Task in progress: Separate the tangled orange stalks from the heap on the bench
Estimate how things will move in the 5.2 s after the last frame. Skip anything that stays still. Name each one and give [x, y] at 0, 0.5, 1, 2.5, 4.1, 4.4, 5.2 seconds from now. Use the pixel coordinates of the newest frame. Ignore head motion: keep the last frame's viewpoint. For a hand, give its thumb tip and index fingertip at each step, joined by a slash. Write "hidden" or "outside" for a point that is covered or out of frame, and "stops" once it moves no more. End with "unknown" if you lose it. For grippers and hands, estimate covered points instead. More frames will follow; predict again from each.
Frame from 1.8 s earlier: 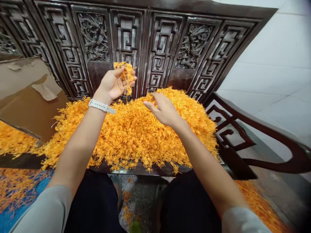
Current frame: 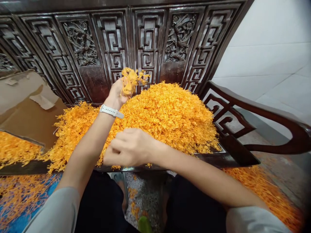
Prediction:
branched orange stalk bunch: hidden [135, 70] [154, 87] [144, 90] [143, 78] [147, 79] [149, 86]
right hand: [118, 138]/[116, 145] [153, 99]/[154, 89] [165, 76]/[157, 85] [142, 116]/[143, 122] [154, 90]/[154, 88] [146, 88]/[148, 89] [166, 75]/[158, 86]

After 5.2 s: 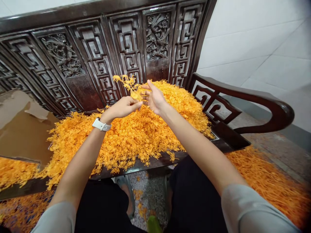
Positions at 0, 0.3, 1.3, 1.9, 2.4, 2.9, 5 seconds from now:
branched orange stalk bunch: [131, 89] [134, 91] [130, 91] [119, 96] [115, 101] [115, 109] [132, 114]
left hand: [146, 104]/[137, 112] [150, 108]/[130, 113] [146, 107]/[138, 116] [147, 117]/[133, 128] [138, 115]/[129, 123] [143, 119]/[130, 128] [129, 119]/[130, 123]
right hand: [146, 76]/[142, 87] [146, 75]/[143, 88] [164, 68]/[153, 83] [190, 64]/[179, 81] [161, 71]/[150, 83] [163, 70]/[164, 89] [149, 94]/[140, 105]

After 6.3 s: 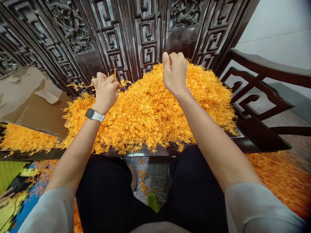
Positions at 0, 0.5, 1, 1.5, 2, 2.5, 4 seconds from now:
branched orange stalk bunch: [107, 82] [115, 86] [111, 79] [104, 86] [108, 85] [77, 77] hidden
left hand: [119, 86]/[119, 89] [126, 91]/[127, 95] [112, 86]/[113, 92] [109, 87]/[112, 91] [102, 92]/[103, 96] [76, 72]/[84, 82] [115, 103]/[114, 103]
right hand: [164, 50]/[165, 66] [127, 85]/[136, 86] [148, 79]/[149, 61] [113, 106]/[122, 111] [121, 101]/[131, 105] [136, 87]/[142, 79] [186, 122]/[189, 105]

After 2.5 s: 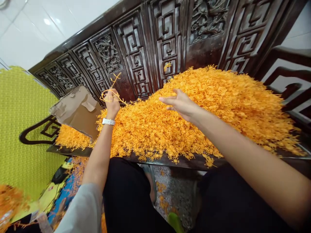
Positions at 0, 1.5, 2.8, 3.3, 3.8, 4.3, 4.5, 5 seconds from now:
branched orange stalk: hidden hidden [187, 90] [151, 93] [154, 101] [170, 88] [166, 86] [139, 81]
left hand: [112, 88]/[117, 95] [139, 111]/[138, 111] [152, 107]/[155, 101] [147, 94]/[147, 90] [150, 104]/[148, 96] [163, 92]/[165, 92] [153, 81]/[171, 93] [151, 87]/[147, 87]
right hand: [159, 97]/[165, 90] [214, 130]/[217, 113] [192, 75]/[189, 79] [162, 98]/[165, 86] unknown

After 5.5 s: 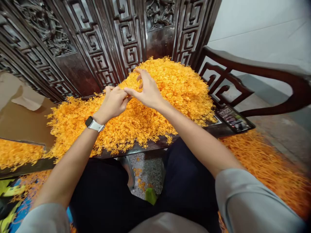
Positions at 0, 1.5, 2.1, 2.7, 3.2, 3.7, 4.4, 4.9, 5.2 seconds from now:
branched orange stalk: [127, 94] [104, 93] [125, 88] [124, 86] [146, 86] [146, 90] [107, 82] [106, 73] [125, 91]
left hand: [129, 97]/[127, 100] [107, 93]/[105, 97] [123, 92]/[124, 94] [120, 85]/[120, 90] [144, 93]/[144, 99] [142, 98]/[136, 104] [109, 92]/[106, 96] [111, 76]/[112, 83] [122, 79]/[122, 86]
right hand: [126, 85]/[133, 73] [128, 72]/[128, 79] [141, 81]/[140, 76] [141, 73]/[135, 77] [158, 63]/[143, 70] [161, 52]/[153, 81] [205, 41]/[194, 68] [152, 44]/[148, 62] [126, 93]/[134, 96]

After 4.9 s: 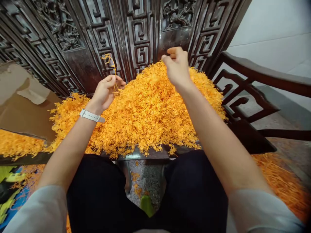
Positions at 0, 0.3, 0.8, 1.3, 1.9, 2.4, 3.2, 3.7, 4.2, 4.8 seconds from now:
branched orange stalk: [113, 72] [132, 94] [160, 77] [134, 86] [151, 93] [156, 90] [129, 82] [132, 93] [131, 80] [152, 83]
left hand: [119, 76]/[119, 84] [130, 81]/[129, 88] [148, 106]/[143, 105] [175, 92]/[171, 90] [149, 102]/[151, 106] [154, 107]/[156, 109] [127, 77]/[128, 83] [130, 79]/[127, 85] [131, 70]/[129, 76] [159, 78]/[153, 84]
right hand: [169, 45]/[162, 64] [133, 97]/[141, 101] [176, 50]/[165, 69] [136, 81]/[139, 82] [146, 84]/[152, 86] [156, 76]/[158, 80] [132, 92]/[139, 94] [146, 79]/[148, 82] [137, 82]/[142, 70] [160, 63]/[160, 84]

